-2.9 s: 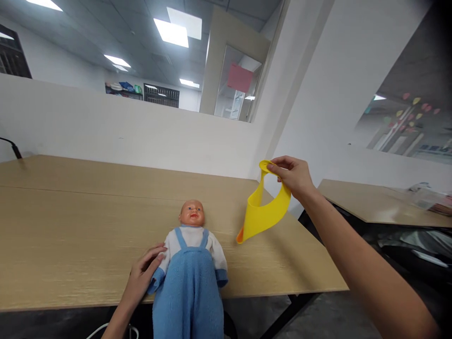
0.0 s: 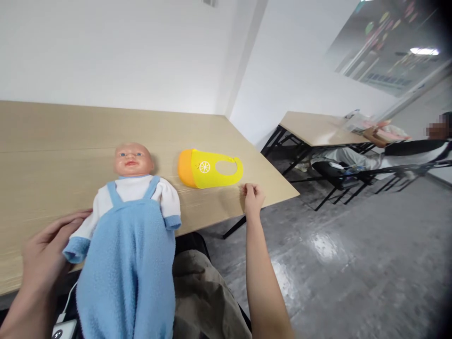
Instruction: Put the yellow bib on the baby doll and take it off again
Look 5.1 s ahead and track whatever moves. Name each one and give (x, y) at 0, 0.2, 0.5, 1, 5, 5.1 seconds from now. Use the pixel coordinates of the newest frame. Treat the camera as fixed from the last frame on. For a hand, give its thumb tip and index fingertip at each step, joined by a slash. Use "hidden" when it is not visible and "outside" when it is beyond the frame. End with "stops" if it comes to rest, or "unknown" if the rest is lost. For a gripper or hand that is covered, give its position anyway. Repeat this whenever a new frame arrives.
right hand: (249, 184)/(245, 187) (244, 188)/(241, 191) (233, 201)/(231, 203) (228, 193)/(227, 194) (182, 204)/(178, 192) (170, 229)/(167, 204)

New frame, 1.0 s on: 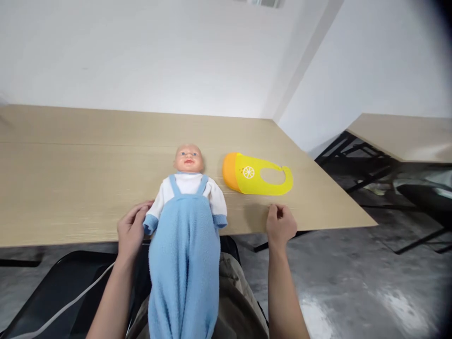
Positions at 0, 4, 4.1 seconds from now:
left hand: (147, 207)/(152, 206) (184, 234)/(174, 217) (182, 228)/(179, 211)
right hand: (275, 206)/(272, 206) (227, 208)/(224, 195) (215, 230)/(215, 205)

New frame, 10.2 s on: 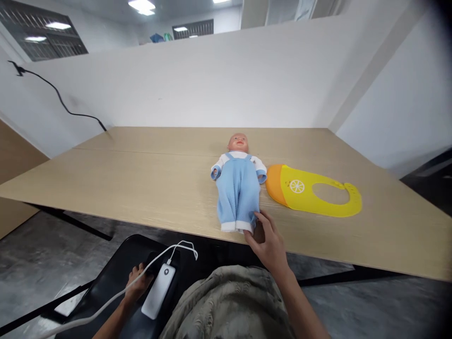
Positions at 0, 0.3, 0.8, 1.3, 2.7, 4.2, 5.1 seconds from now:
yellow bib with orange pocket: (307, 190) (307, 190) (307, 190) (303, 187) (311, 217) (255, 196) (239, 165)
right hand: (248, 229)/(253, 212) (252, 235)/(257, 216) (386, 222)/(387, 219) (352, 198)/(354, 194) (405, 122)/(417, 92) (300, 133)/(306, 131) (261, 140)/(259, 139)

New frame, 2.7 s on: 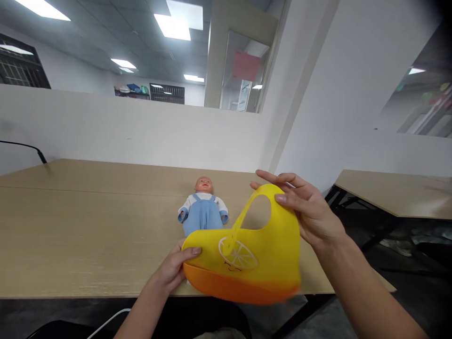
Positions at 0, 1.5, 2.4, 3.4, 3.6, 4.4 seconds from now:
yellow bib with orange pocket: (247, 254) (216, 239) (204, 205) (201, 209) stops
left hand: (202, 249)/(205, 241) (195, 211)/(195, 217) (193, 187)/(192, 189) (197, 189)/(198, 191) stops
right hand: (276, 196)/(279, 182) (242, 189)/(246, 186) (222, 182)/(220, 181) (212, 191)/(211, 189) (211, 191)/(209, 188) (208, 195)/(205, 192)

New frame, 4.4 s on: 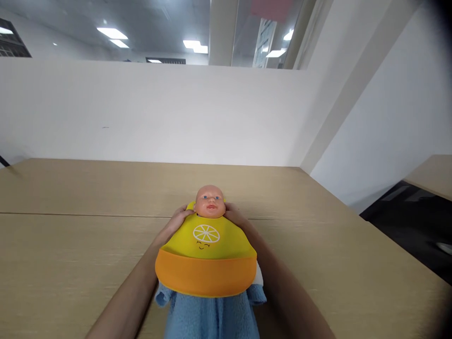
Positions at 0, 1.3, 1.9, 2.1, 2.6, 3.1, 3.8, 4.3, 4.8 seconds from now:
left hand: (196, 213)/(198, 208) (195, 212)/(196, 206) (193, 205)/(187, 209) (189, 206)/(183, 210) (191, 207)/(189, 195) (190, 209)/(191, 196) (190, 208)/(191, 192) (192, 204)/(193, 205) (194, 206)/(194, 203)

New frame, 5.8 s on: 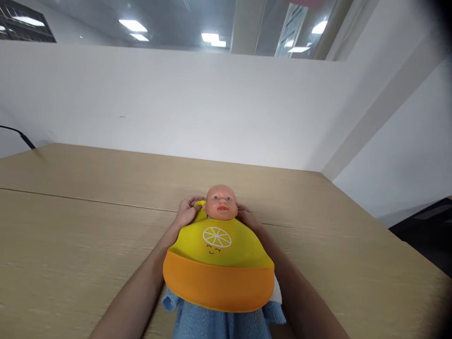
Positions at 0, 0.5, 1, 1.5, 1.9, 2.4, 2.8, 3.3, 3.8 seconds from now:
left hand: (204, 205)/(206, 200) (205, 205)/(207, 204) (203, 207)/(205, 199) (204, 206)/(204, 199) (204, 208)/(202, 198) (204, 206)/(201, 198) (205, 207)/(202, 211) (205, 208)/(196, 215) (205, 210)/(202, 213)

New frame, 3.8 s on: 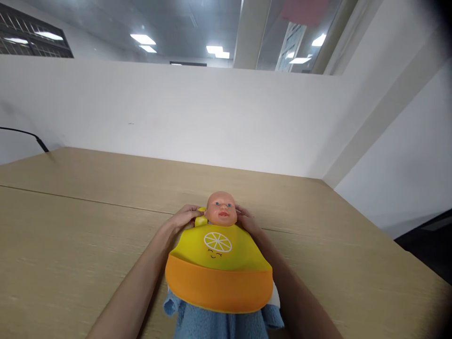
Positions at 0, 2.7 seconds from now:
yellow bib with orange pocket: (219, 264) (219, 280)
baby doll in blue overalls: (221, 305) outside
left hand: (207, 214)/(204, 216) (179, 245)/(195, 246)
right hand: (230, 215)/(227, 207) (259, 262)/(254, 246)

